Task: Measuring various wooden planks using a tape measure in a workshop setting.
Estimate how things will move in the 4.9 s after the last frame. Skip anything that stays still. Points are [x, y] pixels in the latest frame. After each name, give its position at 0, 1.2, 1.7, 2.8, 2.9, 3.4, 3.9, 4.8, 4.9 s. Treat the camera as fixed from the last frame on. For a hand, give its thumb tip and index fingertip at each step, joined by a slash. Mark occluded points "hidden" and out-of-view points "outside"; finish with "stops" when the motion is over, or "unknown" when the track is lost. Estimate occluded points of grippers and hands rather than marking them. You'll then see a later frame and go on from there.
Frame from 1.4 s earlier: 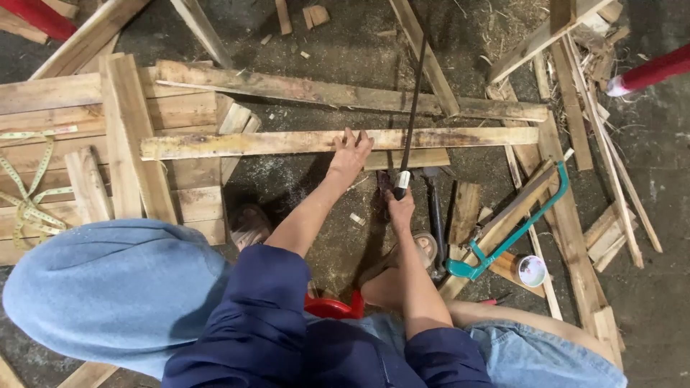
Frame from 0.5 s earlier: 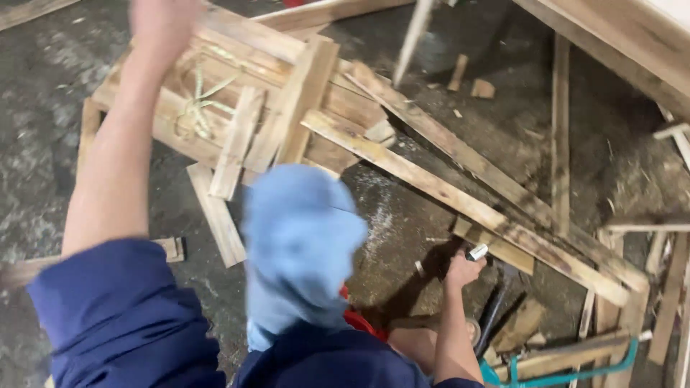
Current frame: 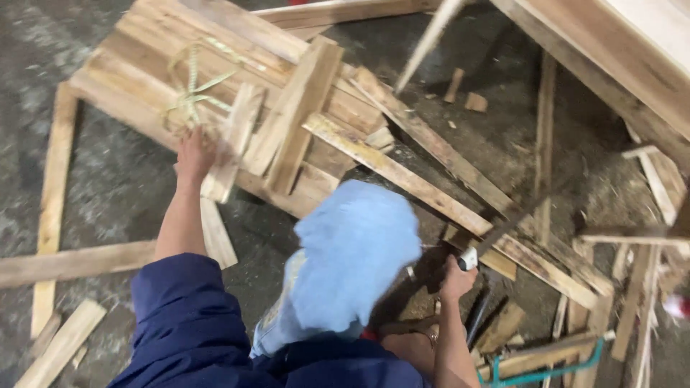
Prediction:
yellow-green soft measuring tape: [192, 97] [441, 155] [490, 221] [591, 264] [612, 267] [616, 282] [581, 287] [579, 281] [578, 263]
hand saw with curved black handle: [507, 228] [554, 361] [607, 371] stops
left hand: [211, 145]/[201, 127] [517, 143]/[540, 139] [568, 222]/[604, 225] [581, 208]/[624, 205] [559, 223]/[600, 222] [543, 228]/[560, 228] [573, 277]/[599, 288] [552, 258]/[558, 263] [542, 234]/[545, 238]
right hand: [453, 257]/[466, 263] [495, 335]/[493, 360] [541, 249]/[541, 242] [624, 296]/[630, 297] [662, 323]/[672, 322] outside [611, 305]/[606, 289] [589, 295]/[581, 295] [597, 281]/[592, 280]

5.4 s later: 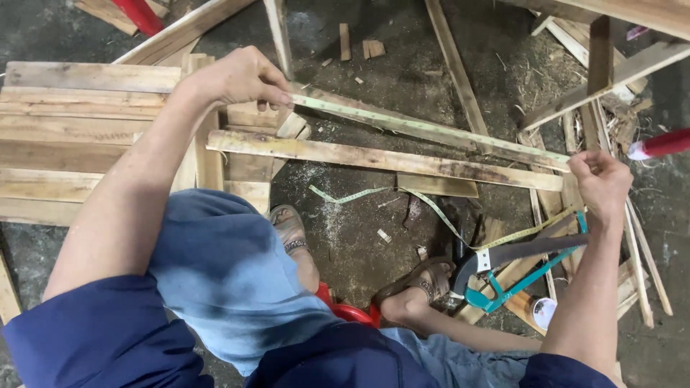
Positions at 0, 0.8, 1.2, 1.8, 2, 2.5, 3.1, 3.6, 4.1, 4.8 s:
yellow-green soft measuring tape: [442, 130] [387, 143] [348, 161] [347, 157] [349, 156] [365, 164] [405, 170] [399, 173] [404, 176] [410, 181]
left hand: [291, 105]/[292, 101] [226, 101]/[175, 53] [206, 149]/[207, 142] [208, 149]/[208, 143] [210, 148]/[209, 142] [207, 149]/[202, 144] [197, 151]/[195, 148] [196, 153]/[194, 148] [195, 153]/[193, 150] [187, 157]/[189, 155]
right hand: [575, 161]/[572, 160] [498, 169]/[496, 170] [432, 166]/[431, 165] [433, 160]/[430, 159] [434, 160]/[431, 159] [449, 170]/[453, 169] [525, 181]/[527, 184] [534, 185]/[539, 190] [537, 187]/[541, 190] [558, 196]/[557, 197]

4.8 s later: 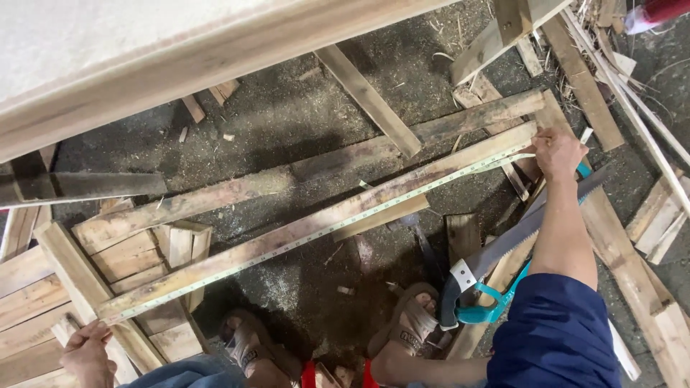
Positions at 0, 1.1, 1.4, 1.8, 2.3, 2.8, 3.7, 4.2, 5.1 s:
yellow-green soft measuring tape: [340, 224] [343, 221] [341, 222] [343, 222] [344, 222] [340, 226] outside outside outside
left hand: [103, 325]/[101, 324] [102, 325]/[99, 324] [100, 325]/[99, 324] [103, 324]/[99, 327] [103, 322]/[100, 326] [97, 327]/[103, 325] outside outside outside
right hand: [537, 140]/[536, 141] [546, 134]/[542, 140] [546, 131]/[541, 140] [548, 139]/[539, 135] [547, 128]/[545, 139] [557, 137]/[557, 140] outside outside outside

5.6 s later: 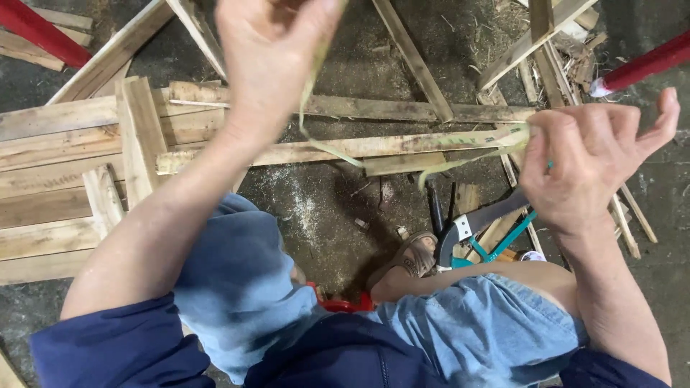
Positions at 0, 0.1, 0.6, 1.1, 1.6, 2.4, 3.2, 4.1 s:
yellow-green soft measuring tape: [426, 156] [435, 145] [412, 165] [404, 200] [436, 186] [447, 198] [423, 210] [447, 119]
left hand: outside [360, 18]/[371, 8] [430, 94]/[438, 93] [435, 78]/[429, 61] [471, 141]/[471, 133] [479, 171]/[479, 162] [473, 167]/[480, 156] [258, 138]/[268, 113]
right hand: [546, 114]/[542, 122] [544, 117]/[535, 118] [542, 132]/[521, 121] [551, 140]/[518, 141] [548, 151]/[521, 155] [534, 184]/[490, 180] [520, 161]/[494, 166] [635, 120]/[627, 118]

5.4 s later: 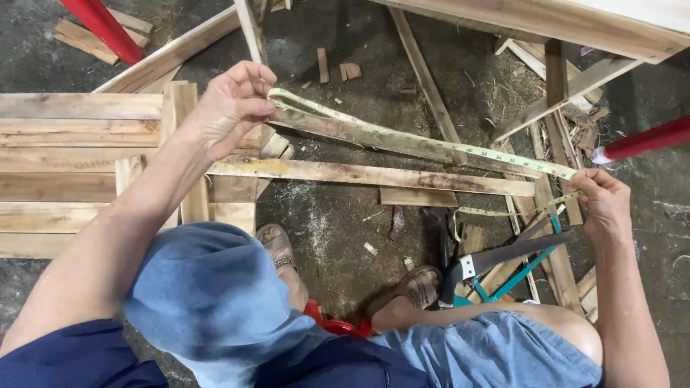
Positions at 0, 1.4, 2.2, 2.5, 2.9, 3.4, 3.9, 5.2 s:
yellow-green soft measuring tape: [442, 145] [363, 164] [321, 185] [322, 184] [321, 178] [318, 180] [317, 179] [313, 179]
left hand: [276, 108]/[274, 81] [218, 137]/[220, 133] [186, 167]/[188, 167] [182, 165]/[186, 164] [196, 166]/[192, 164] [190, 168]/[185, 166] [188, 169]/[183, 167] [389, 161]/[378, 157]
right hand: [572, 180]/[575, 180] [456, 180]/[455, 176] [399, 196]/[396, 195] [396, 191]/[393, 190] [394, 186]/[392, 185] [394, 184]/[392, 184] [395, 184]/[395, 184] [394, 186]/[408, 188]

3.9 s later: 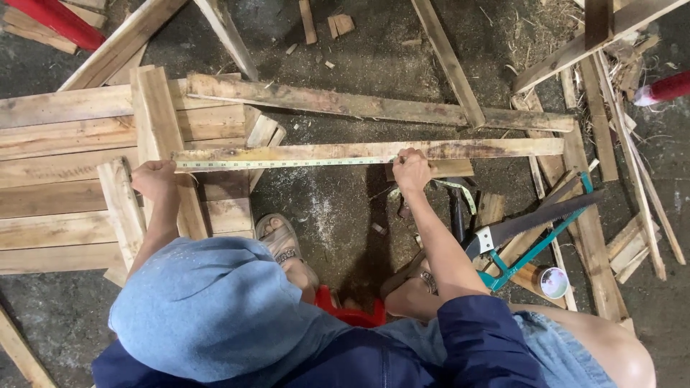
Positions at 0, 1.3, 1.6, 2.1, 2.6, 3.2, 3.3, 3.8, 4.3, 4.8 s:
yellow-green soft measuring tape: [313, 163] [307, 163] [323, 163] stops
left hand: [174, 165]/[167, 164] [389, 138]/[377, 133] [398, 152]/[385, 147] [395, 149]/[386, 145] [393, 150]/[386, 145] stops
right hand: [399, 160]/[399, 160] [399, 162]/[415, 162] [396, 161]/[413, 163] [396, 159]/[412, 161] [395, 160]/[412, 162] [396, 160]/[412, 162] [396, 160]/[412, 162] [395, 161]/[410, 162] [404, 163]/[411, 160] [400, 157]/[403, 158]

